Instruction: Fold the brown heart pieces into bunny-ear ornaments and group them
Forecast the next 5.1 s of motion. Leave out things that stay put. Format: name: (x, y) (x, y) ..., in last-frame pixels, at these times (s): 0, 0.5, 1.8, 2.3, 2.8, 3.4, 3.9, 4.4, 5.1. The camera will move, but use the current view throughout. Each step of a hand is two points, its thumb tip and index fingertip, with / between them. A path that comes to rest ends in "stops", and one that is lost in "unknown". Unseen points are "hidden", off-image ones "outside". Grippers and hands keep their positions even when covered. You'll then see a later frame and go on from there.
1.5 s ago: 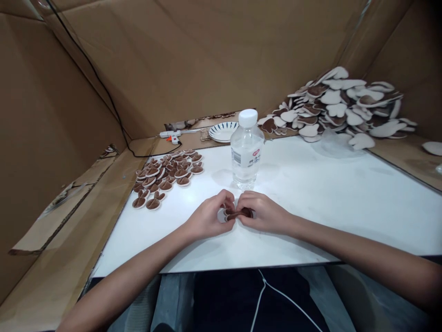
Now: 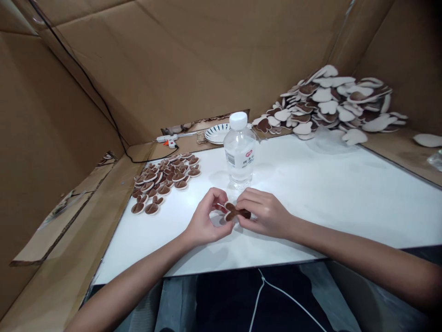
brown and white felt heart piece: (237, 212) (239, 212) (240, 210) (247, 209) stops
left hand: (233, 222)/(226, 204) (230, 215)/(236, 213) (229, 209)/(227, 198) (251, 175)/(231, 149) (232, 173)/(230, 165) (225, 175)/(223, 179) (232, 183)/(228, 187) (226, 167)/(224, 171) (228, 170)/(224, 144)
right hand: (240, 212)/(239, 215) (240, 211)/(240, 215) (244, 209)/(240, 213) (250, 207)/(246, 210) (251, 206)/(246, 210) (252, 207)/(250, 211) stops

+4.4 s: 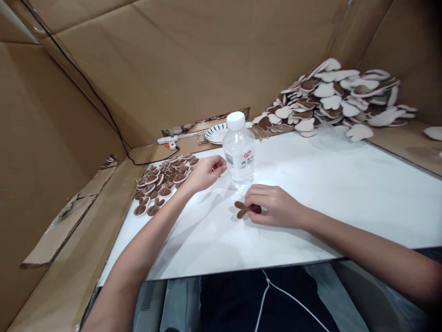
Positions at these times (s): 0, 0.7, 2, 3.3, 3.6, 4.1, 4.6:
left hand: (226, 168)/(224, 172) (228, 171)/(223, 145) (244, 155)/(218, 125) (241, 173)/(226, 164) (231, 169)/(228, 165) (238, 179)/(229, 179) (226, 182)/(222, 186)

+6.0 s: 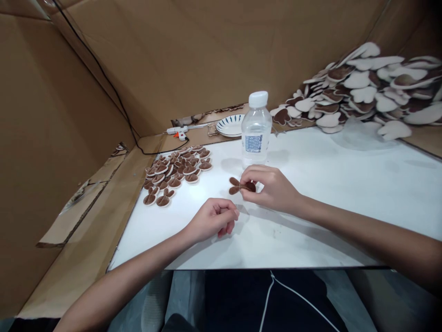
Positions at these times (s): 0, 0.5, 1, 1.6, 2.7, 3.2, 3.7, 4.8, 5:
left hand: (239, 214)/(236, 223) (239, 194)/(235, 200) (237, 174)/(240, 178) (240, 203)/(240, 209) (238, 175)/(241, 179) (240, 197)/(240, 203) (243, 190)/(236, 191) (243, 194)/(239, 187) (243, 189)/(241, 189)

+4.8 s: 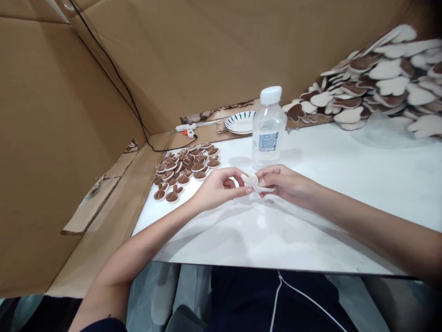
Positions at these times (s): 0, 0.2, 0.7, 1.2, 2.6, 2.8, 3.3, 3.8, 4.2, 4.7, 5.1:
left hand: (252, 193)/(248, 185) (252, 188)/(250, 187) (254, 188)/(252, 189) (252, 197)/(249, 196) (247, 192)/(248, 189) (248, 192)/(246, 192) (247, 188)/(247, 187) (247, 187)/(251, 189) (252, 183)/(254, 187) (252, 187)/(255, 194) (252, 199)/(244, 202)
right hand: (256, 184)/(256, 188) (257, 184)/(256, 187) (256, 181)/(256, 185) (256, 181)/(258, 185) (255, 182)/(256, 185) (255, 183)/(257, 185) (254, 188)/(252, 189) (257, 196)/(254, 197) (258, 195)/(256, 197) (259, 190)/(259, 194) (258, 187)/(256, 191)

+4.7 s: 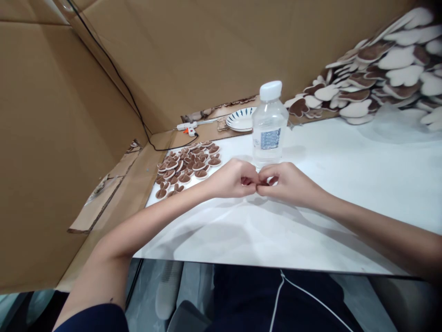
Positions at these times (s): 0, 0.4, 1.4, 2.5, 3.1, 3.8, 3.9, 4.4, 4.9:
brown and white felt heart piece: (256, 184) (255, 181) (269, 165) (270, 189) (272, 182) (269, 185) (268, 185) (267, 190) (267, 194)
left hand: (253, 185)/(256, 192) (252, 198)/(245, 200) (258, 178)/(263, 174) (264, 183)/(266, 188) (269, 188)/(268, 187) (260, 185)/(257, 190) (260, 186)/(250, 192) (248, 188)/(242, 195) (262, 218)/(263, 190)
right hand: (260, 189)/(260, 192) (259, 185)/(257, 189) (271, 169)/(265, 169) (276, 194)/(273, 191) (268, 189)/(266, 181) (267, 190)/(262, 191) (264, 189)/(261, 191) (268, 198)/(261, 194) (267, 205)/(270, 193)

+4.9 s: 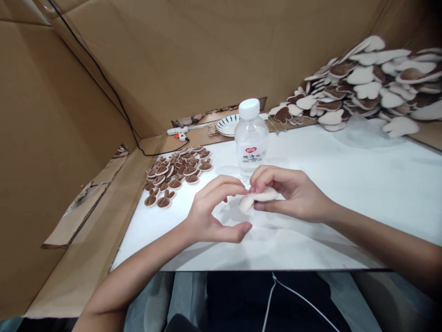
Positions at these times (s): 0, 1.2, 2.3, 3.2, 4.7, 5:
brown and white felt heart piece: (256, 198) (246, 202) (243, 208) (241, 206) (245, 202) (247, 205)
left hand: (252, 222)/(252, 195) (242, 203)/(241, 200) (237, 206)/(238, 207) (236, 206)/(242, 200) (247, 210)/(245, 207) (248, 212)/(238, 208)
right hand: (257, 209)/(259, 197) (250, 205)/(247, 204) (249, 208)/(244, 208) (245, 208)/(243, 207) (246, 199)/(245, 199) (246, 198)/(249, 206)

